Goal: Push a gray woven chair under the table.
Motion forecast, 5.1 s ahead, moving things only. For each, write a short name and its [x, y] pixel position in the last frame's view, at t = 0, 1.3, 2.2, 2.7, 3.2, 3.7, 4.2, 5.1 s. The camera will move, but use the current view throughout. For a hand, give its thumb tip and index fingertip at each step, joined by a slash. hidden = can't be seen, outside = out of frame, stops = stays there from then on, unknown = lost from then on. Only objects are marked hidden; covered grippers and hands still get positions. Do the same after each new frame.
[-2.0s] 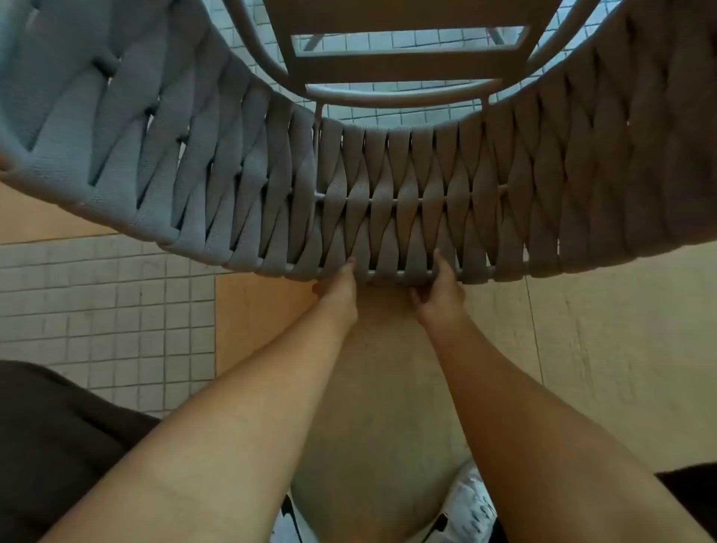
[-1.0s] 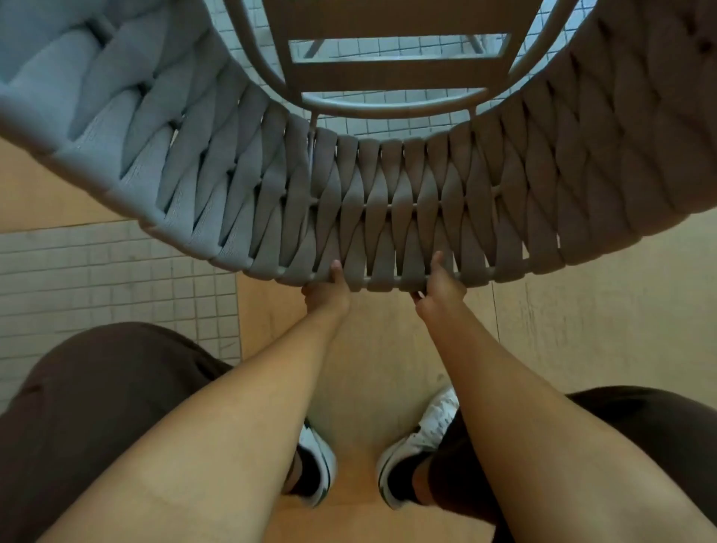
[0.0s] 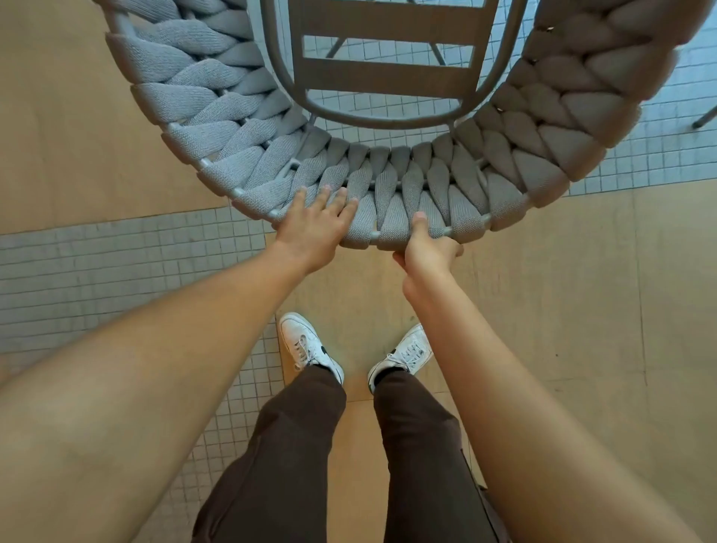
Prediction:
gray woven chair with slatted seat: [390, 45] outside outside outside outside outside outside outside
left hand: [324, 226]/[352, 189] outside outside outside outside outside outside outside
right hand: [418, 215]/[433, 239] outside outside outside outside outside outside outside

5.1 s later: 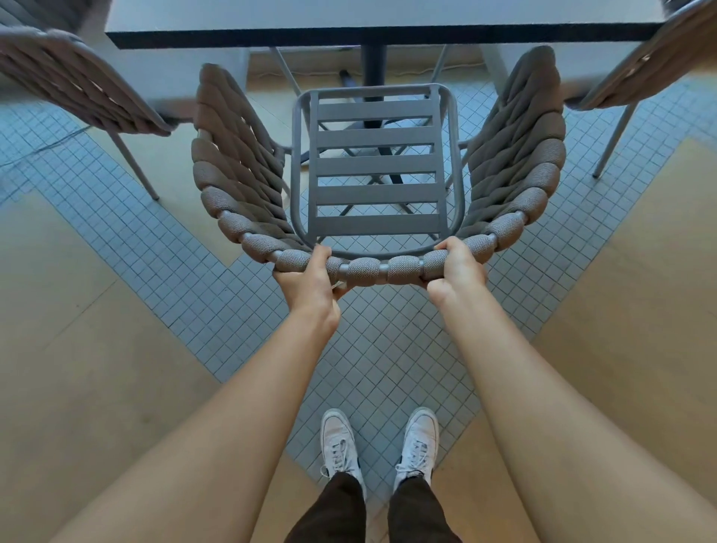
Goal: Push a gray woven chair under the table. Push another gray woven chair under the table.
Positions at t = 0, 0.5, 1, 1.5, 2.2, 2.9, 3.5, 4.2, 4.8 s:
gray woven chair with slatted seat: [376, 165] [385, 181] stops
gray woven chair with cushion: [594, 65] [594, 65] [594, 65] [594, 65] [594, 65] [594, 65] [594, 65] [594, 65] [588, 11]
left hand: [332, 246]/[306, 252] [421, 343]/[386, 309] [683, 394]/[630, 322] outside outside outside outside outside outside
right hand: [430, 250]/[442, 250] [474, 331]/[502, 313] outside outside outside outside outside outside outside

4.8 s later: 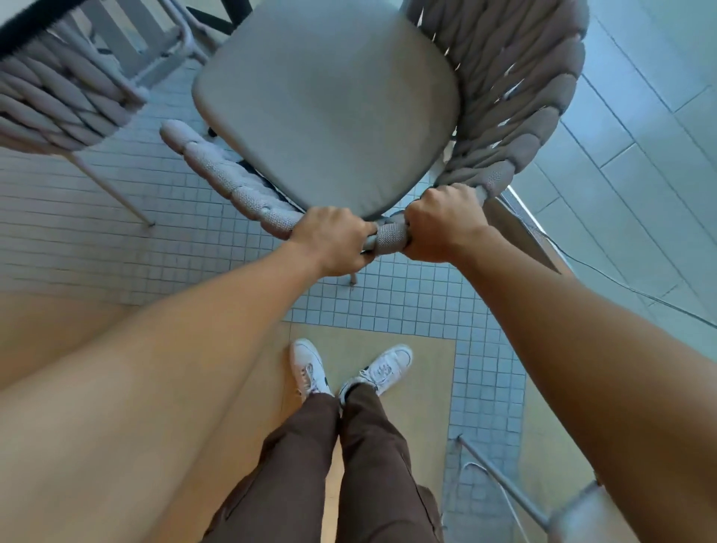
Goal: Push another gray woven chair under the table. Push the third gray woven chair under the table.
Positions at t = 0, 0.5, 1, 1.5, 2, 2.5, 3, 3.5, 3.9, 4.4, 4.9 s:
gray woven chair with cushion: [330, 101] [319, 106] [310, 84] [315, 84] [310, 75] [317, 80] [314, 64] stops
left hand: [379, 247]/[363, 235] [318, 273]/[307, 260] [292, 238]/[286, 223] [426, 227]/[397, 186] [412, 192]/[385, 191] [402, 203]/[381, 175] [318, 243]/[278, 211] [91, 347]/[56, 308] outside outside outside
right hand: [403, 235]/[421, 228] [352, 265]/[368, 260] [318, 234]/[342, 225] [435, 201]/[426, 166] [432, 181]/[446, 155] [431, 191]/[432, 158] [340, 216]/[344, 179] [104, 336]/[115, 258] outside outside outside

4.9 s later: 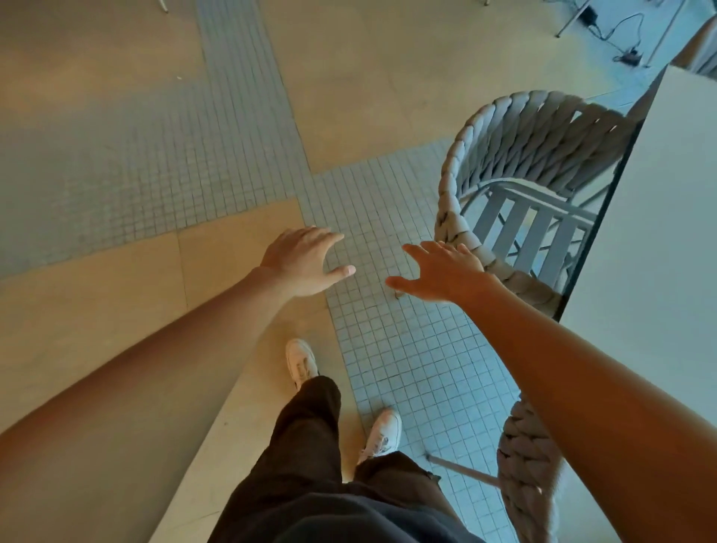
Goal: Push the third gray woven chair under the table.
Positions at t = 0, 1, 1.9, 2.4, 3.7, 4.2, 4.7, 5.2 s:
left hand: [352, 268]/[337, 229] [315, 87]/[317, 67] outside outside outside outside outside outside
right hand: [388, 279]/[407, 242] [347, 97]/[378, 87] outside outside outside outside outside outside

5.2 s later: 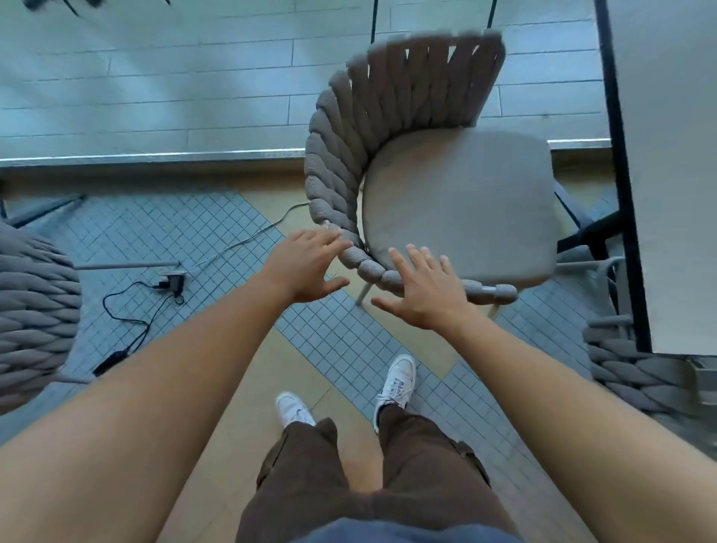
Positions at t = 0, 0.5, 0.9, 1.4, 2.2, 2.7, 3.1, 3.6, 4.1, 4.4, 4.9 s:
gray woven chair with cushion: [459, 205] [459, 205] [456, 200] [470, 202] [483, 198] [481, 196] [501, 197] [511, 196] [509, 200] stops
left hand: [349, 280]/[349, 238] [332, 239]/[355, 206] [312, 229]/[347, 208] [340, 227]/[351, 211] [338, 170]/[368, 166] [348, 164]/[366, 155] [373, 160]/[388, 149] [388, 155]/[401, 149] [383, 166]/[397, 158] [373, 170]/[401, 163] [407, 135]/[394, 143]
right hand: [372, 295]/[394, 246] [338, 256]/[378, 222] [318, 237]/[362, 233] [343, 237]/[379, 255] [333, 193]/[365, 207] [342, 184]/[364, 196] [367, 178]/[385, 195] [379, 181]/[396, 195] [377, 188]/[396, 202] [377, 185]/[403, 200] [427, 230]/[417, 269]

